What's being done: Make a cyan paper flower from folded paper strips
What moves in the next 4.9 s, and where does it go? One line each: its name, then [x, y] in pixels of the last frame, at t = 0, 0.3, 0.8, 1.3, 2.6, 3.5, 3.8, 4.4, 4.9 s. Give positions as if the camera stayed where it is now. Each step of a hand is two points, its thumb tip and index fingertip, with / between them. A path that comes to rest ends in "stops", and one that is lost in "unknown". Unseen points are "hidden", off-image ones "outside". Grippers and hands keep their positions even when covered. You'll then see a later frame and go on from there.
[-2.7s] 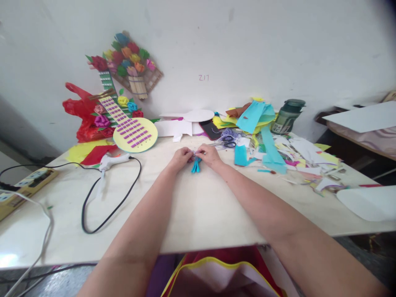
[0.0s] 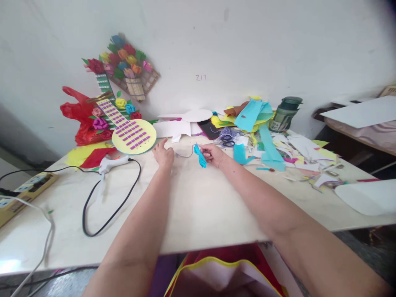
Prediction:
folded cyan paper bundle: [200, 156] [196, 153] [193, 157] [196, 162] [169, 142] [184, 146] [189, 148] stops
length of pale purple string: [184, 155] [193, 146] [199, 149] [199, 150] [198, 135] [164, 153] [166, 152] hidden hidden
left hand: [169, 150]/[168, 141] [199, 150]/[194, 142] [195, 157]/[195, 147] [200, 157]/[198, 157] [165, 142]/[167, 137] [183, 145]/[183, 145] [188, 147]/[188, 147] stops
right hand: [200, 146]/[203, 152] [200, 144]/[201, 149] [201, 140]/[202, 144] [207, 132]/[205, 137] [225, 130]/[224, 134] [228, 143]/[225, 140] [225, 140]/[223, 140] [241, 132]/[239, 133] [238, 135]/[235, 133]

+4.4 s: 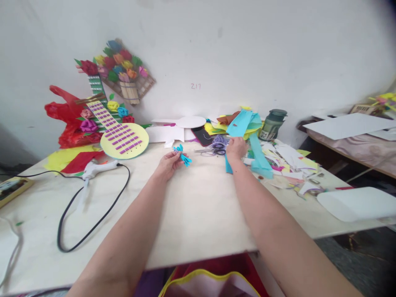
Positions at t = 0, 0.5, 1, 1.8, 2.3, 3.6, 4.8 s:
black-handled scissors: [213, 150] [213, 150] [212, 150] [215, 136] hidden [186, 146] [193, 144]
tangle of purple string: [220, 141] [220, 141] [220, 141] [213, 149] [215, 147] stops
right hand: [232, 140]/[230, 141] [230, 143]/[227, 141] [220, 152]/[217, 151] [214, 142]/[216, 137] unknown

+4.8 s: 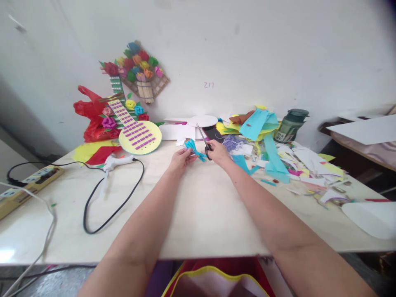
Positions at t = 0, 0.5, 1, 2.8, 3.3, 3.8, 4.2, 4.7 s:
black-handled scissors: [205, 143] [206, 154] [206, 159] [197, 154] [196, 154] [196, 154] [196, 154] [203, 146]
left hand: [192, 148]/[192, 151] [188, 147]/[188, 149] [188, 146]/[184, 150] unknown
right hand: [202, 151]/[205, 145] [206, 155]/[205, 161] [207, 159]/[205, 166] [197, 151]/[196, 160] [196, 150]/[194, 160] [196, 150]/[195, 160] [196, 149]/[195, 159] [199, 146]/[201, 149]

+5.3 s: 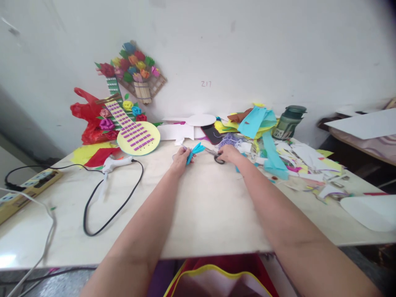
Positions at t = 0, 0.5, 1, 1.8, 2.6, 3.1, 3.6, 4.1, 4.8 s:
folded cyan paper bundle: [194, 153] [198, 155] [201, 156] [202, 153] [199, 153] [199, 156] [199, 155] [199, 153] [197, 150]
left hand: [191, 147]/[189, 151] [196, 149]/[194, 154] [201, 152]/[196, 155] [202, 159]/[199, 152] [201, 155]/[198, 153] [200, 155]/[200, 157] [201, 158]/[201, 156] [202, 156]/[200, 153] [199, 154]/[198, 151]
right hand: [218, 158]/[218, 157] [200, 151]/[199, 148] [203, 147]/[202, 151] [241, 141]/[242, 142] [202, 150]/[204, 151] [202, 151]/[204, 152] [203, 151]/[203, 151] [205, 150]/[209, 145] [204, 151]/[203, 150]

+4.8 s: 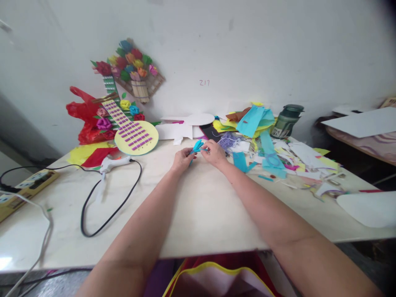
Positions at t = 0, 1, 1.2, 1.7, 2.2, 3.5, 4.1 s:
left hand: [198, 153]/[197, 150] [196, 155]/[197, 154] [195, 155]/[197, 155] [196, 154]/[198, 153] [196, 151]/[196, 149] [195, 152]/[194, 157] [191, 151]/[189, 155]
right hand: [203, 151]/[202, 150] [199, 152]/[200, 151] [199, 152]/[200, 152] [200, 152]/[201, 152] [200, 150]/[200, 151] [196, 155]/[195, 156] [196, 155]/[195, 148]

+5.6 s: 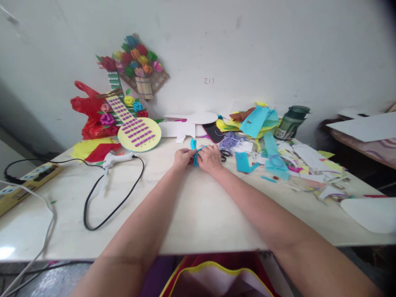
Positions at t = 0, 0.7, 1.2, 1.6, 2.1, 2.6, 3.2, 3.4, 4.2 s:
left hand: [198, 150]/[194, 154] [200, 151]/[193, 155] [198, 158]/[196, 154] [194, 159]/[196, 158] [195, 157]/[197, 155] [195, 156]/[197, 155] [196, 155]/[195, 156] [197, 155]/[196, 160] [194, 157]/[194, 160]

